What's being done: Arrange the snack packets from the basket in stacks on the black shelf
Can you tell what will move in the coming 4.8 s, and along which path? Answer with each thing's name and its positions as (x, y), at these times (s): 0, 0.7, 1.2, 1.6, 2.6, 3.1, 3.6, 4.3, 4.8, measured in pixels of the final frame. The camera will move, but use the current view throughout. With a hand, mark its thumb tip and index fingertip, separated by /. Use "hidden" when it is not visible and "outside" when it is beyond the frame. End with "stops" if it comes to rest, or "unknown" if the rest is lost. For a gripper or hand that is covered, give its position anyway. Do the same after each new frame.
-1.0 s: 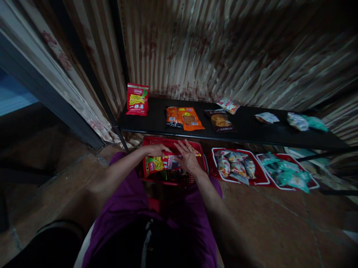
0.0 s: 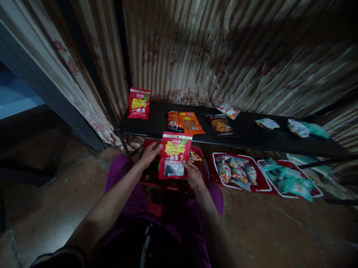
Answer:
red snack packet with yellow sticks pictured: (175, 156) (172, 157) (171, 159) (173, 158) (168, 147) (168, 146) (174, 143) stops
left hand: (163, 144)/(164, 143) (162, 141)/(163, 147) (162, 143)/(163, 147) (164, 156)/(164, 157) (160, 145)/(160, 147) (159, 145)/(159, 146) (165, 155)/(165, 152) stops

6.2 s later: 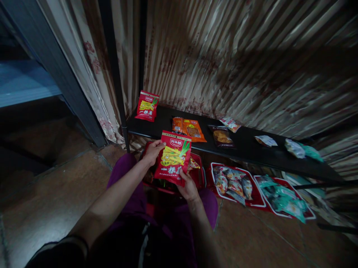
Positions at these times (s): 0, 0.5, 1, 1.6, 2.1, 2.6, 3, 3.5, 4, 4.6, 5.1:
red snack packet with yellow sticks pictured: (173, 158) (173, 157) (172, 157) (171, 158) (170, 148) (171, 148) (171, 147) (171, 147) stops
left hand: (167, 144)/(166, 143) (166, 145)/(166, 144) (164, 155)/(165, 154) (163, 154)/(164, 154) (163, 148)/(164, 147) (165, 161)/(165, 155) (164, 159)/(163, 154) (166, 160)/(164, 153) (166, 160)/(165, 153) (167, 160)/(166, 154) (163, 158)/(161, 154)
right hand: (180, 168)/(177, 166) (179, 168)/(176, 166) (183, 163)/(180, 161) (186, 155)/(184, 155) (176, 169)/(178, 167) (176, 167)/(178, 164) (176, 166)/(177, 164) (177, 166)/(179, 164) (177, 165)/(179, 162) (179, 164)/(181, 162) (178, 163)/(179, 160)

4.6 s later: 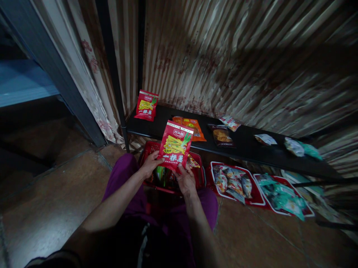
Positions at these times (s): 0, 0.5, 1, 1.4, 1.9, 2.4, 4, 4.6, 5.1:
red snack packet with yellow sticks pictured: (175, 147) (173, 146) (163, 136) (152, 120) (147, 108) (145, 109) stops
left hand: (167, 160)/(166, 154) (163, 157)/(161, 154) (152, 145)/(150, 145) (141, 130)/(140, 130) (136, 117)/(137, 114) (138, 116)/(136, 112) (143, 116)/(138, 109) stops
right hand: (179, 164)/(181, 161) (177, 163)/(179, 160) (168, 149)/(169, 148) (157, 132)/(157, 132) (151, 118)/(152, 118) (151, 118)/(151, 119) unknown

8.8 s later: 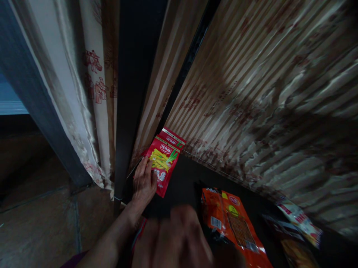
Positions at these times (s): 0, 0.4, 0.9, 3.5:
left hand: (156, 171)/(154, 160) (152, 165)/(154, 155) (155, 165)/(150, 154) (160, 169)/(158, 157)
right hand: (167, 212)/(160, 194) (162, 162)/(167, 154) (168, 161)/(175, 154) (181, 158)/(184, 154)

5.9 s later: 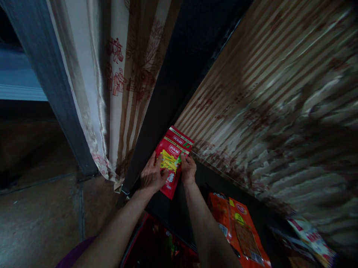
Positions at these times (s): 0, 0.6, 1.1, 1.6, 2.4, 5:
left hand: (165, 169)/(162, 155) (164, 168)/(162, 157) (166, 170)/(163, 157) (169, 174)/(168, 163) (168, 176)/(164, 161) (163, 167)/(157, 154)

